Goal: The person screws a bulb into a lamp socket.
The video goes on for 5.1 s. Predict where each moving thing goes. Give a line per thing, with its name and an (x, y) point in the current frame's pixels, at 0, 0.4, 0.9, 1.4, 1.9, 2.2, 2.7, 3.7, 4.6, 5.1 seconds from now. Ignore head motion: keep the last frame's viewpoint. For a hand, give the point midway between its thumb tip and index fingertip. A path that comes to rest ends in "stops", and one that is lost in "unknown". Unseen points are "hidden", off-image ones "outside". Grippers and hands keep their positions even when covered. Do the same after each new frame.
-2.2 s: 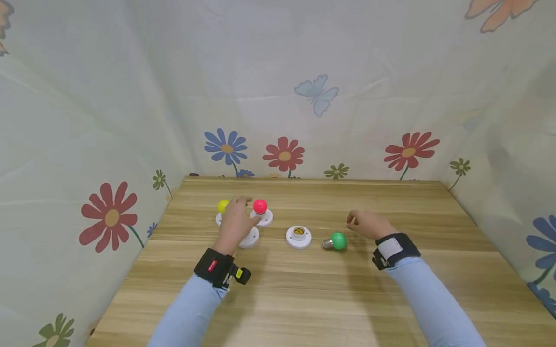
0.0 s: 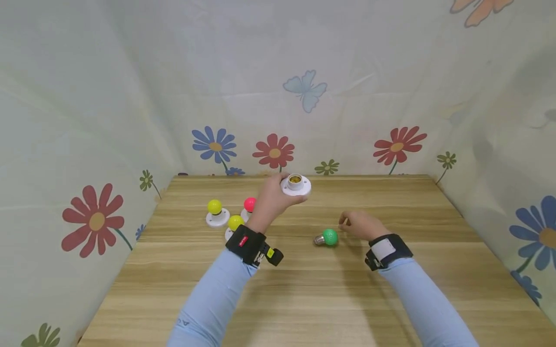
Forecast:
white round lamp socket: (296, 185) (293, 197) (293, 201) (290, 201) (292, 202) (290, 203) (291, 203) stops
green light bulb: (328, 237) (328, 237) (325, 234) (326, 234) (313, 173) (293, 186) (292, 187) (295, 189) stops
left hand: (301, 186) (299, 196) (298, 200) (296, 200) (297, 201) stops
right hand: (342, 224) (325, 228) (323, 238) (324, 237) (308, 176) (290, 184) (291, 185) (293, 185) (292, 190) (294, 190)

